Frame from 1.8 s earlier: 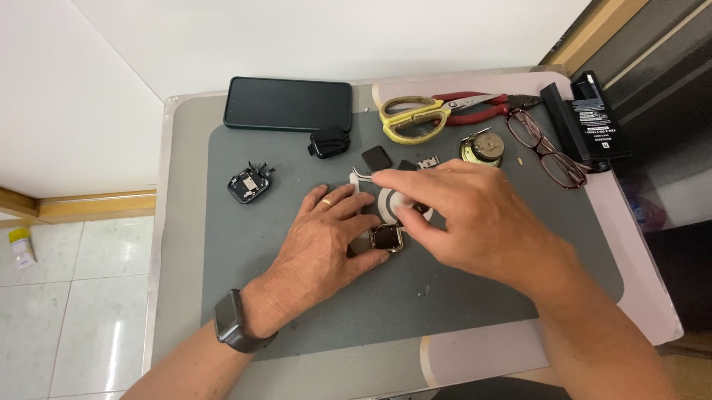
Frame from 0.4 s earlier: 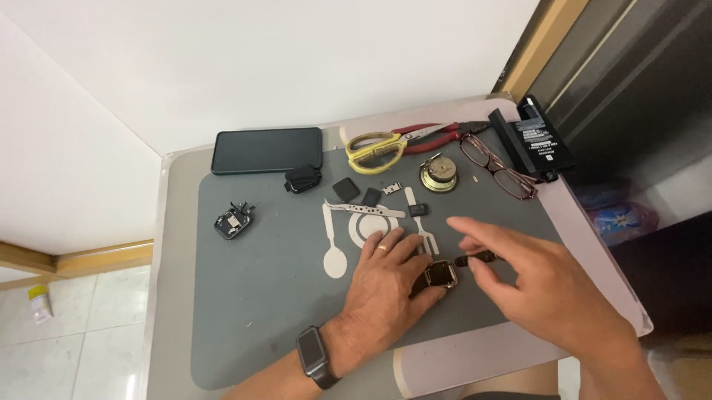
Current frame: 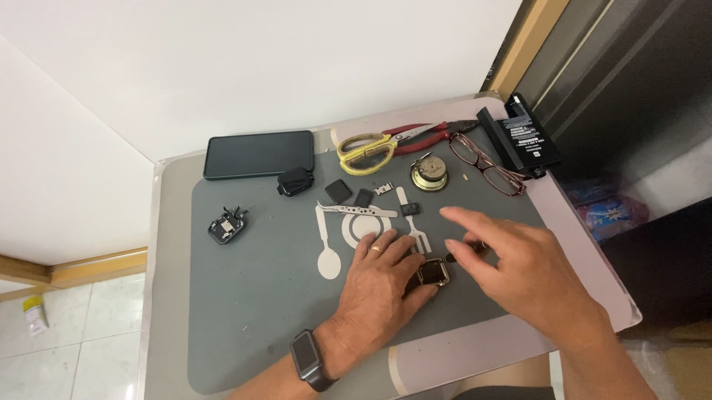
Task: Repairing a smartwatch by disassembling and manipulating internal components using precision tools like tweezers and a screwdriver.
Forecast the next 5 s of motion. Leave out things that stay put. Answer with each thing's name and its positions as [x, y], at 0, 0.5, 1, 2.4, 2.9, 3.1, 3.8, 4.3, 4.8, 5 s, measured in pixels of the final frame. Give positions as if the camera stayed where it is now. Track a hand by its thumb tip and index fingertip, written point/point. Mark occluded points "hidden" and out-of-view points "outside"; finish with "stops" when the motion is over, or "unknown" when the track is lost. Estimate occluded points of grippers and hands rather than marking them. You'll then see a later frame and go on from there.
opened smartwatch body with metal frame: [433, 273] [422, 273] [403, 277] [403, 277] [349, 264] [328, 259] stops
black precision screwdriver: [475, 248] [492, 251] [575, 265] [568, 266] [508, 249] [480, 240] [353, 204] [441, 154] [451, 146] [425, 161]
round brass-colored speaker magnet: [429, 172] [429, 172] [433, 172] [302, 205] stops
left hand: [434, 289]/[422, 262] [424, 290]/[413, 266] [462, 185]/[423, 171] [331, 227]/[310, 192] [381, 278]/[366, 255] [338, 274]/[325, 244] [327, 273]/[315, 247] [291, 180]/[286, 184] [309, 142]/[309, 155] [313, 144]/[307, 155]
right hand: [456, 247]/[445, 214] [474, 239]/[482, 210] [594, 255]/[606, 235] [586, 253]/[598, 232] [589, 380]/[605, 336] unknown

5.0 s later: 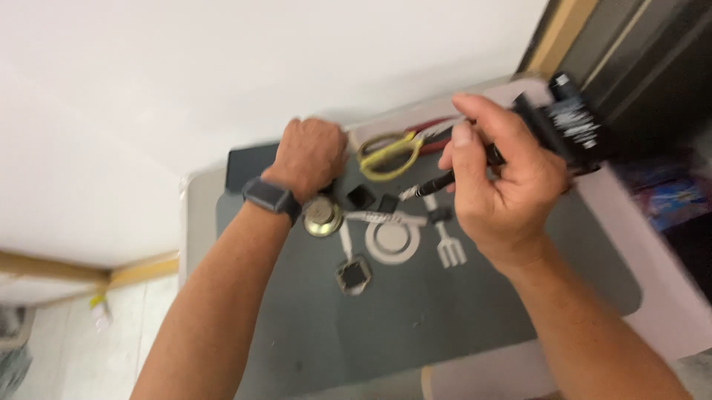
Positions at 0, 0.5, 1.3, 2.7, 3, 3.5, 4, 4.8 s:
black precision screwdriver: [456, 176] [382, 238] [364, 251] hidden [344, 245] hidden hidden [350, 246]
left hand: [333, 147]/[327, 160] [288, 235]/[279, 247] [355, 298]/[341, 264] [353, 296]/[346, 265] [348, 292]/[342, 271] [345, 291]/[337, 277] [345, 290]/[343, 271] [352, 290]/[345, 267]
right hand: [465, 126]/[458, 101] [365, 209]/[355, 191] [350, 231]/[332, 215] [330, 253]/[305, 243] [340, 246]/[305, 225] [330, 248]/[293, 241] [344, 248]/[299, 242] [345, 250]/[315, 238]

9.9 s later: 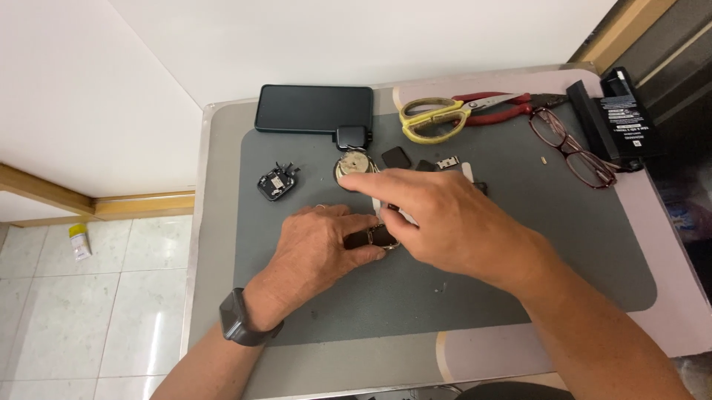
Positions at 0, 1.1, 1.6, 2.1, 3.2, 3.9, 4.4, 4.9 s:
left hand: [380, 252]/[379, 227] [380, 251]/[374, 227] [379, 251]/[378, 224] [380, 250]/[376, 228] [380, 250]/[376, 226] [380, 251]/[376, 224] [378, 248]/[366, 234] [379, 249]/[377, 226]
right hand: [386, 203]/[347, 177] [389, 195]/[368, 149] [389, 208]/[341, 173] [390, 199]/[351, 168] [386, 200]/[352, 165] [384, 193]/[354, 164] [384, 196]/[357, 174] [397, 198]/[361, 173]

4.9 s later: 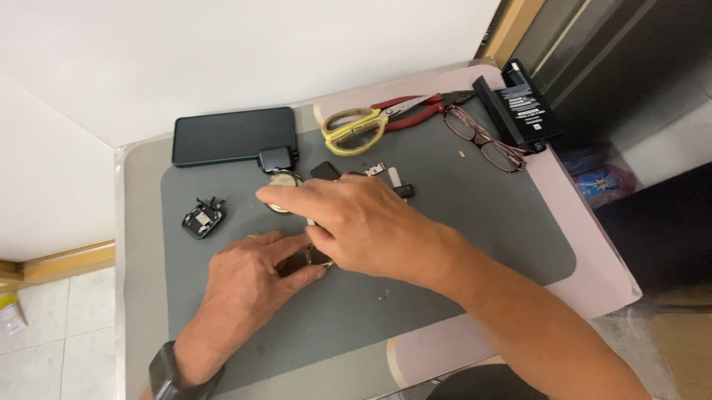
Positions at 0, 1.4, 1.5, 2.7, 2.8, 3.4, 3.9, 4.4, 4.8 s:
opened smartwatch body with metal frame: [318, 256] [313, 254] [312, 253] [310, 256] [307, 256] [307, 255] [304, 260] stops
left hand: [318, 267]/[314, 244] [316, 266]/[311, 247] [317, 266]/[310, 241] [317, 265]/[308, 256] [314, 265]/[302, 263] [311, 268]/[306, 257] [315, 267]/[300, 261] [319, 262]/[296, 262] [319, 263]/[304, 254]
right hand: [318, 217]/[273, 200] [304, 216]/[274, 198] [309, 215]/[276, 195] [301, 227]/[258, 201] [297, 230]/[259, 205] [297, 228]/[257, 200] [287, 225]/[263, 207] [294, 226]/[245, 211] [282, 223]/[243, 202]

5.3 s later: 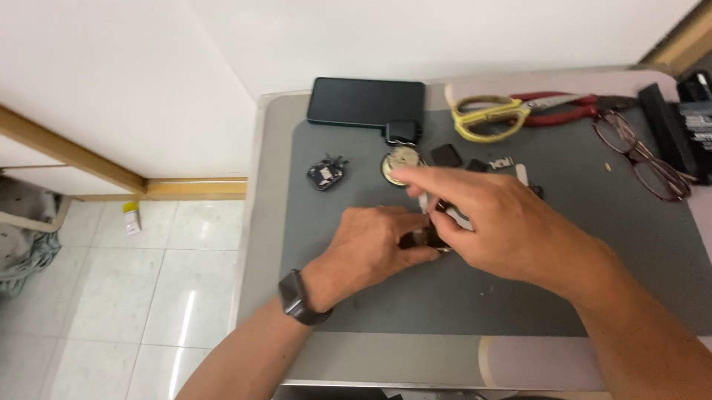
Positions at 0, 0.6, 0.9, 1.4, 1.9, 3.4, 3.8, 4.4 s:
left hand: [433, 250]/[433, 235] [430, 251]/[429, 238] [432, 252]/[421, 242] [429, 250]/[423, 241] [432, 251]/[416, 240] unknown
right hand: [437, 208]/[395, 171] [435, 213]/[392, 170] [437, 214]/[390, 171] [428, 197]/[398, 169] [426, 197]/[406, 173] [435, 216]/[403, 172] [442, 215]/[404, 180] [440, 207]/[406, 173]

